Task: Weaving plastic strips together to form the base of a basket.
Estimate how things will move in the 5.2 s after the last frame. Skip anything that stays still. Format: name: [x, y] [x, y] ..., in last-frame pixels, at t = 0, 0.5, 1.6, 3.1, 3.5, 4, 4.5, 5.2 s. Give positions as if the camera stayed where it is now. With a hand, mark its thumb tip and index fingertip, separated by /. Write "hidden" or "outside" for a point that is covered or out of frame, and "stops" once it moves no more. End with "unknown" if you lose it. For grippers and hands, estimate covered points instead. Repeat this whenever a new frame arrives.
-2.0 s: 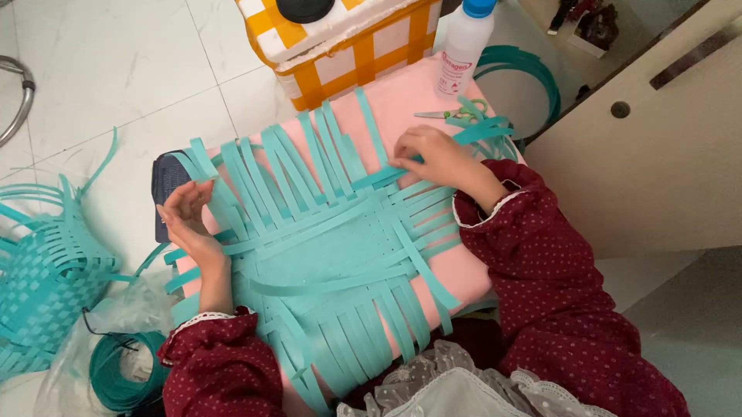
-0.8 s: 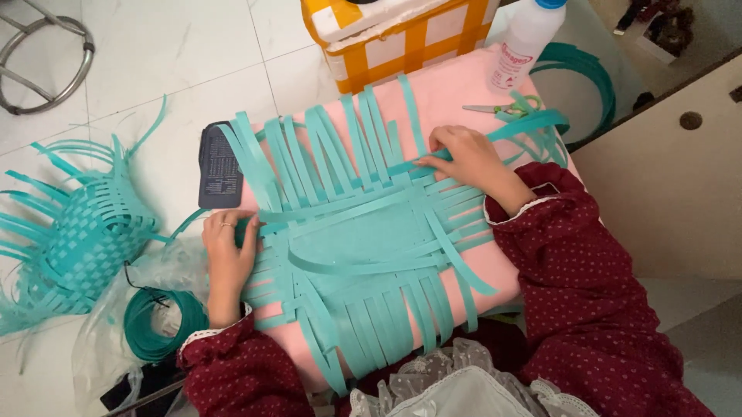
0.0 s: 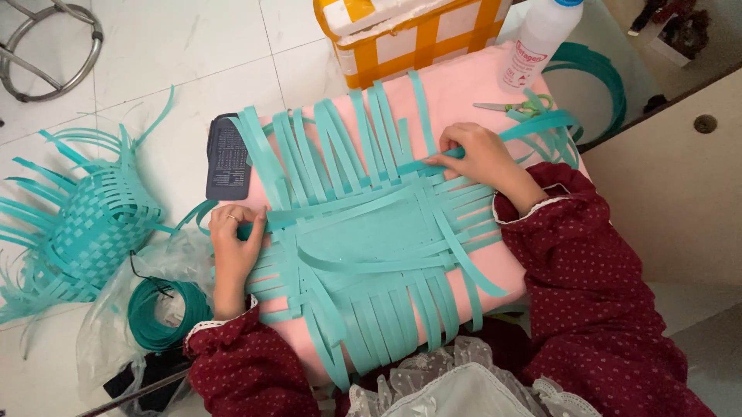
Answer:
left hand: [264, 212]/[255, 226] [263, 210]/[258, 212] stops
right hand: [428, 163]/[447, 154] [431, 162]/[447, 152] [440, 168]/[449, 154] stops

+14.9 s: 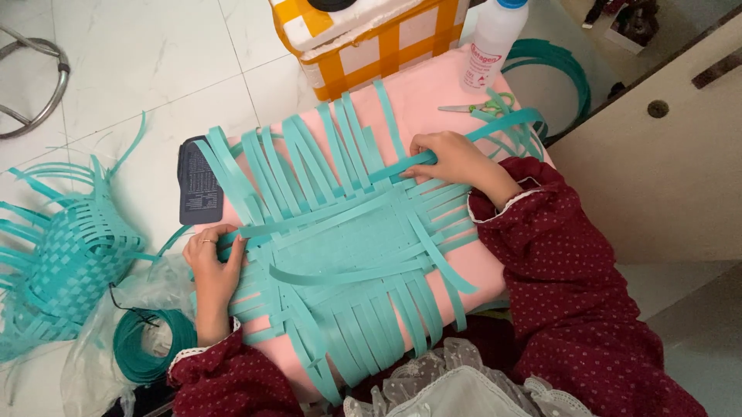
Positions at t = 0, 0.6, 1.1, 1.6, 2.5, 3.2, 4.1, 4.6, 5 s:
left hand: [239, 235]/[233, 233] [238, 234]/[232, 234] [238, 235]/[232, 234] [238, 235]/[233, 234] [237, 235]/[234, 233] [238, 235]/[232, 234] [235, 235]/[230, 230] [373, 207]/[374, 175] [394, 227]/[396, 180]
right hand: [406, 175]/[416, 160] [408, 174]/[416, 160] [407, 174]/[416, 159] [408, 175]/[416, 160] [407, 174]/[416, 159] [407, 174]/[415, 159] [399, 183]/[405, 176] [407, 197]/[414, 183] [402, 197]/[412, 184]

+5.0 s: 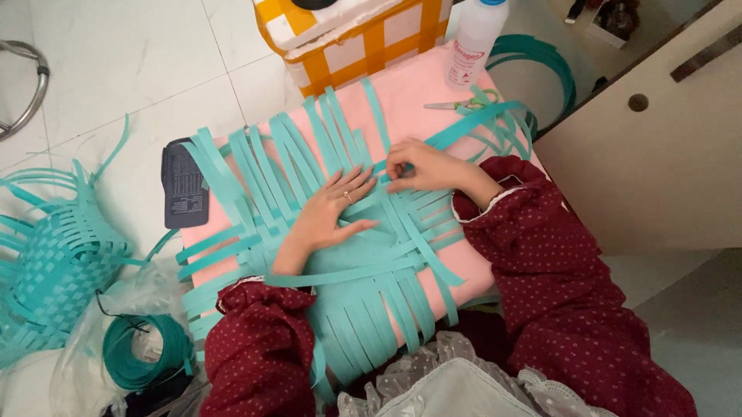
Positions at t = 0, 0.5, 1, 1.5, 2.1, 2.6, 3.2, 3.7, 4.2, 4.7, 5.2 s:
pair of dark teal plastic strips: [376, 169] [379, 165] [421, 94] [666, 159] hidden hidden hidden hidden hidden hidden hidden
left hand: [380, 225]/[380, 178] [376, 232]/[377, 181] [368, 234]/[360, 172] [370, 228]/[362, 169] [250, 179]/[303, 145] [249, 194]/[308, 143] [246, 195]/[304, 145] [248, 192]/[306, 147] [250, 191]/[306, 147] [256, 186]/[308, 148] [258, 186]/[307, 149]
right hand: [387, 195]/[397, 182] [396, 169]/[400, 149] [604, 14]/[590, 14] outside [492, 142]/[492, 126] [387, 190]/[394, 184] [393, 185]/[399, 178] [385, 195]/[390, 174] [384, 179]/[387, 169] [378, 192]/[385, 176] [403, 189]/[383, 185]

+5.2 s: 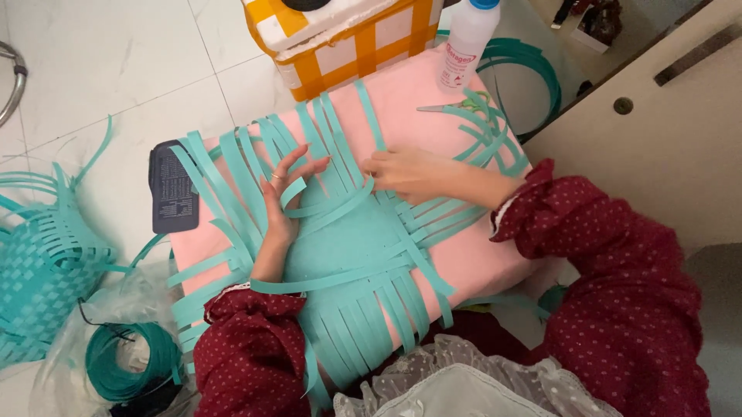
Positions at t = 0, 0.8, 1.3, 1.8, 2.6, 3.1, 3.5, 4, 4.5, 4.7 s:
light turquoise plastic strip: [408, 241] [409, 246] [405, 248] [406, 250] [406, 251] [401, 253] [393, 245] [388, 221] [387, 202] [384, 197]
left hand: [255, 182]/[305, 146] [258, 183]/[306, 147] [261, 181]/[307, 145] [263, 177]/[308, 146] [264, 178]/[308, 146] [263, 178]/[306, 148] [265, 181]/[308, 147] [271, 181]/[308, 149] stops
right hand: [399, 187]/[380, 183] [389, 187]/[384, 194] [379, 186]/[379, 182] [388, 205]/[378, 201] [386, 199]/[378, 196] [384, 199]/[380, 199] [388, 174]/[377, 173] [385, 162]/[375, 158] [383, 148]/[370, 131] [374, 149]/[383, 138]

